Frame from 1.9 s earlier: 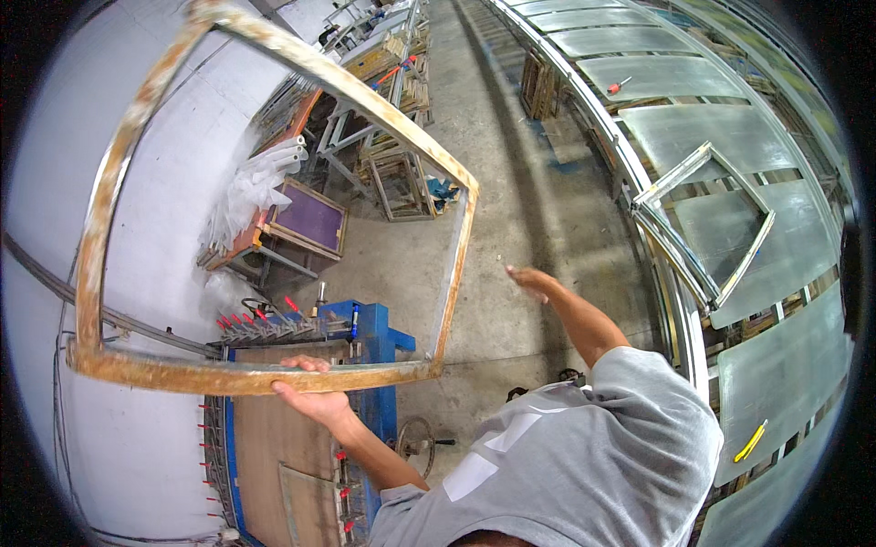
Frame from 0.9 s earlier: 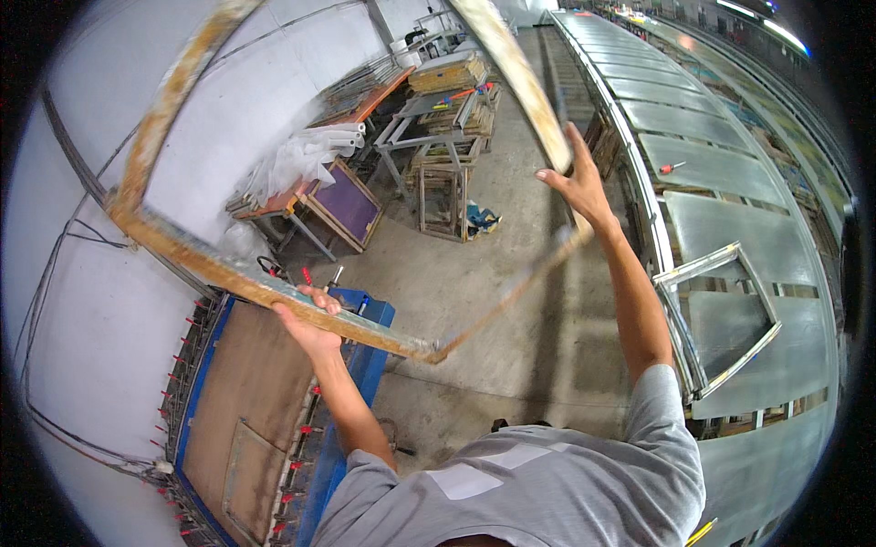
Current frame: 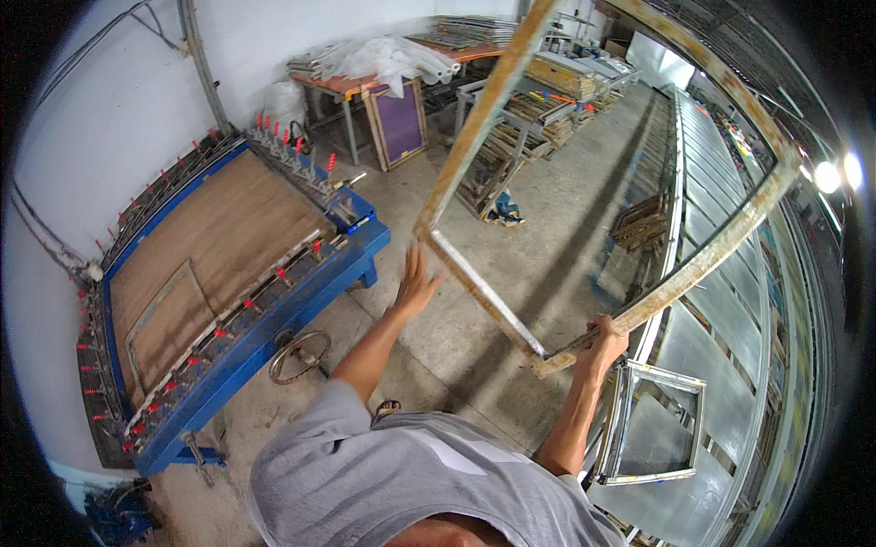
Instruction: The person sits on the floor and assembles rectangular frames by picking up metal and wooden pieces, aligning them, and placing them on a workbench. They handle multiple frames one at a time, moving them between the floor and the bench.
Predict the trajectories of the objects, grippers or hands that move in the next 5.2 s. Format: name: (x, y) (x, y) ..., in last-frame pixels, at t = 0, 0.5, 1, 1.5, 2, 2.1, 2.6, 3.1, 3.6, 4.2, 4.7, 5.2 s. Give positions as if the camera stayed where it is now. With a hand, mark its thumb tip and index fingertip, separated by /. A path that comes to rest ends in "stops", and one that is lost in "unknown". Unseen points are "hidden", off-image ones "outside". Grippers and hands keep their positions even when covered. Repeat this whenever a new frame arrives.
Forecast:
rusty metal frame: (602, 185) (561, 186) (331, 168) (121, 223) (128, 221) (133, 231) (147, 263) (147, 272) (152, 272) (148, 269) stops
left hand: (440, 270)/(415, 247) (419, 217)/(417, 200) (344, 261)/(342, 258) (178, 280)/(174, 276) (164, 349)/(157, 337) (179, 376)/(174, 365) (201, 395)/(203, 380) (196, 397)/(200, 386) (194, 396)/(197, 384) (198, 398)/(199, 382) (200, 386)/(200, 381) (189, 324)/(189, 319)
right hand: (604, 318)/(607, 320) (630, 297)/(625, 301) (475, 233)/(498, 211) (212, 336)/(207, 298) (190, 254)/(188, 243) (191, 251)/(189, 242) (197, 265)/(191, 260) (191, 271)/(189, 268) (196, 273)/(189, 268) (196, 272)/(191, 261) (275, 284)/(285, 276) (327, 352)/(330, 347)

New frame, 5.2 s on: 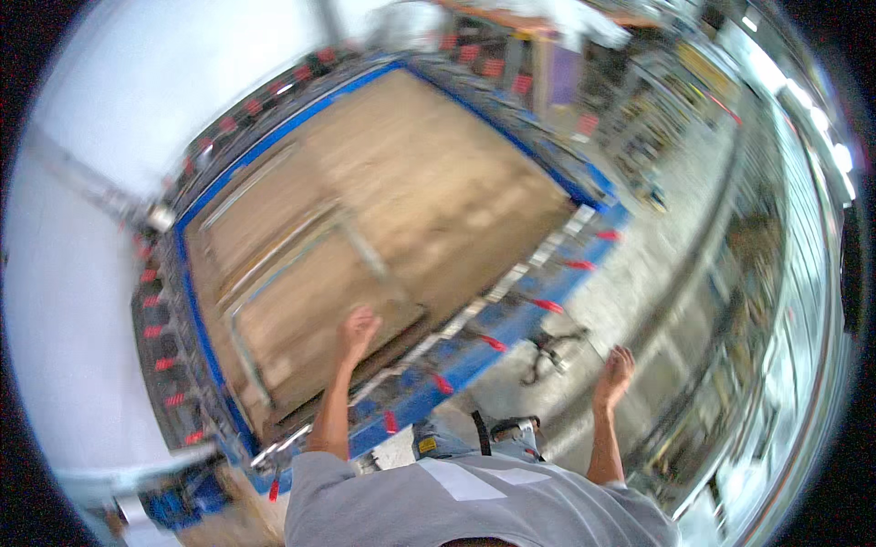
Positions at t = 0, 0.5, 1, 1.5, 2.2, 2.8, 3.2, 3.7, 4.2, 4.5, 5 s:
yellow-stained metal frame: hidden (760, 410) (760, 410) (762, 412) (797, 270) (741, 259) (638, 227) (709, 162) (687, 164) (691, 153) (695, 125)
left hand: (375, 324)/(366, 313) (673, 356)/(674, 340) (726, 391)/(724, 387) (750, 353)/(747, 352) (811, 309)/(805, 312) (739, 334)/(730, 336) (670, 167)/(617, 109) (545, 341)/(525, 331) (662, 273)/(661, 246) (654, 256)/(652, 227) (598, 275)/(597, 250)
right hand: (609, 357)/(610, 350) (661, 478)/(656, 477) (720, 464)/(712, 465) (744, 454)/(742, 454) (728, 377)/(750, 360) (768, 361)/(752, 354) (709, 375)/(691, 381) (768, 309)/(744, 312) (769, 288)/(745, 287) (768, 285)/(749, 281) (745, 300)/(724, 303)

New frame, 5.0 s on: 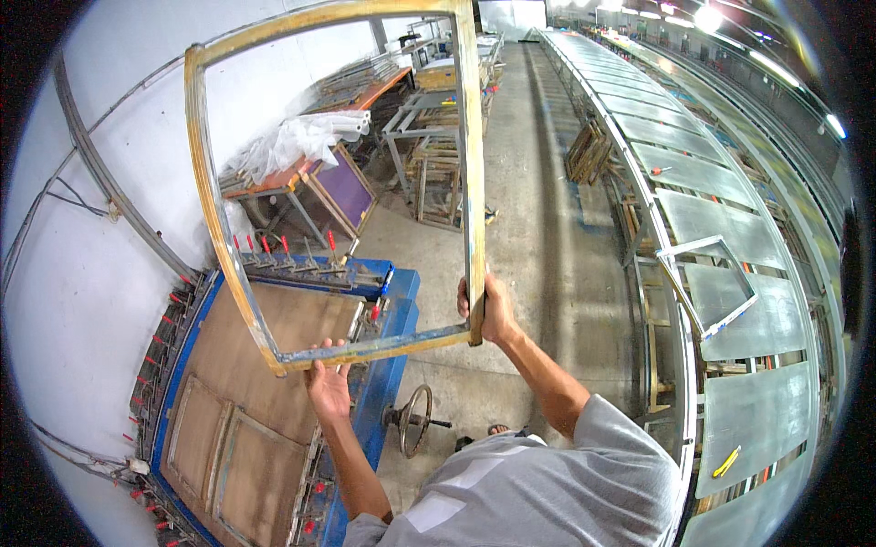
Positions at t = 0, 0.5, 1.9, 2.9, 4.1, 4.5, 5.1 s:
yellow-stained metal frame: (349, 185) (355, 191) (266, 367) (289, 360) (321, 324) hidden hidden
left hand: (317, 363)/(313, 346) (336, 371)/(329, 353) (279, 424)/(277, 424) (331, 435)/(312, 433) (379, 385)/(373, 380) (556, 318)/(547, 314) (675, 296)/(679, 288)
right hand: (488, 264)/(463, 289) (491, 283)/(474, 305) (315, 371)/(316, 371) (332, 383)/(346, 384) (530, 371)/(527, 379) (698, 354)/(694, 359) (704, 342)/(703, 350)

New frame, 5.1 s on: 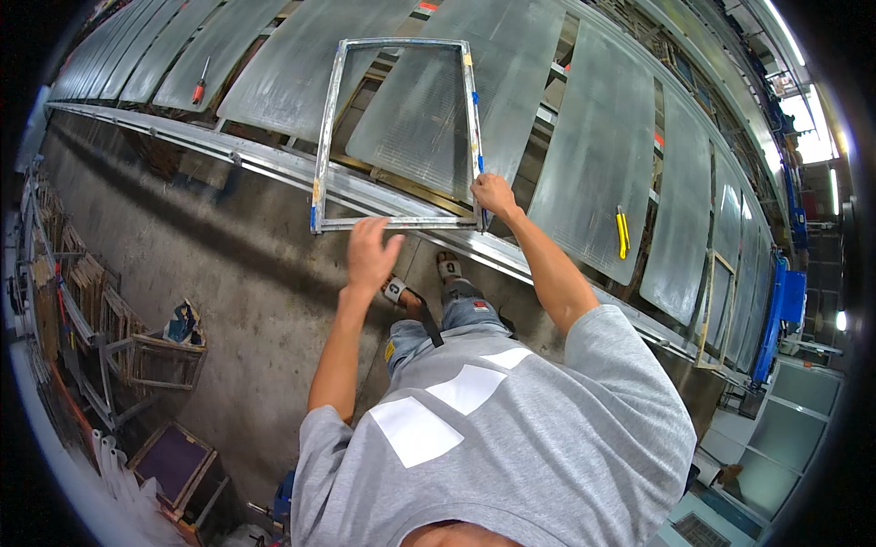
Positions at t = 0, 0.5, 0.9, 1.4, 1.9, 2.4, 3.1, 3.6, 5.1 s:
worn metal frame with blue tape: (400, 134) (400, 139) (399, 136) (383, 113) (393, 114) (386, 125) (288, 218) (288, 298) (122, 483)
scrap of blue tape: (475, 98) (472, 100) (464, 101) (450, 63) (429, 80) (495, 164) outside outside (376, 264)
left hand: (399, 241)/(389, 221) (427, 239)/(425, 223) (473, 206)/(456, 197) (440, 187)/(428, 194) (443, 193)/(429, 199) (410, 234)/(397, 241) (355, 404)/(347, 410) (360, 469)/(352, 467) outside
right hand: (472, 186)/(478, 188) (543, 195)/(538, 194) (494, 197)/(491, 197) (468, 92)/(458, 90) (448, 71)/(448, 72) (510, 164)/(514, 157) (329, 44)/(320, 23) outside (367, 262)/(363, 267)

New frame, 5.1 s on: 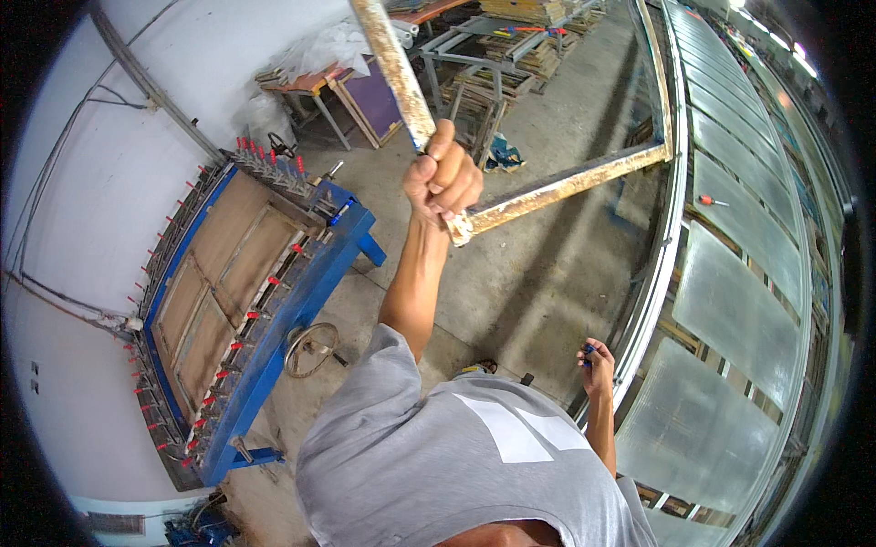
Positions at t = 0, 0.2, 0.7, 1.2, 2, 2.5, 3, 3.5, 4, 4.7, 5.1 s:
worn metal frame with blue tape: (527, 68) (525, 79) (530, 82) (525, 84) (537, 34) (529, 68) (610, 118) (649, 139) stops
scrap of blue tape: (587, 354) (601, 335) (607, 280) (596, 300) (585, 318) stops
left hand: (426, 163)/(435, 157) (403, 153)/(463, 160) (419, 131)/(497, 161) (384, 135)/(440, 158) (370, 137)/(400, 158) (385, 148)/(416, 173) (478, 139)/(484, 130) (498, 137)/(502, 138) (498, 146)/(500, 146) (493, 152)/(495, 146) (494, 158)/(494, 148)
right hand: (591, 346)/(588, 343) (602, 320)/(598, 319) (606, 253)/(596, 268) (600, 273)/(589, 293) (593, 337)/(594, 340) (714, 201)/(713, 188) (701, 240)/(699, 246) (719, 265)/(721, 268) (722, 270)/(723, 278) (719, 274)/(719, 284) (718, 279)/(718, 287)

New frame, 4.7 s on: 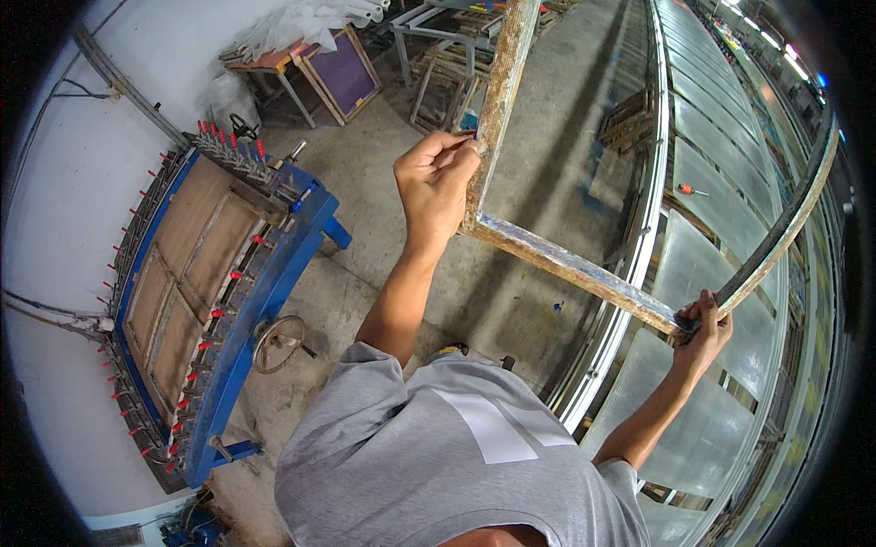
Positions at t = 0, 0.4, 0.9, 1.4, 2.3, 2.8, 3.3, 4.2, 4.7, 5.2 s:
worn metal frame with blue tape: (647, 139) (648, 142) (646, 115) (616, 121) (578, 154) (569, 149) (588, 162) (546, 104) (522, 100) (428, 55)
left hand: (472, 147)/(475, 140) (473, 153)/(473, 142) (453, 163)/(458, 164) (357, 145)/(366, 137) (421, 80)/(444, 82) (408, 93)/(432, 118) (455, 171)/(471, 184) (294, 159)/(354, 149) (351, 166)/(390, 165) (308, 123)/(338, 123)
right hand: (709, 291)/(708, 298) (708, 294)/(706, 301) (691, 295)/(693, 298) (650, 309)/(650, 309) (606, 329)/(607, 328) (627, 278)/(648, 275) (651, 69)/(728, 80) (627, 235)/(653, 231) (615, 113)/(656, 118) outside

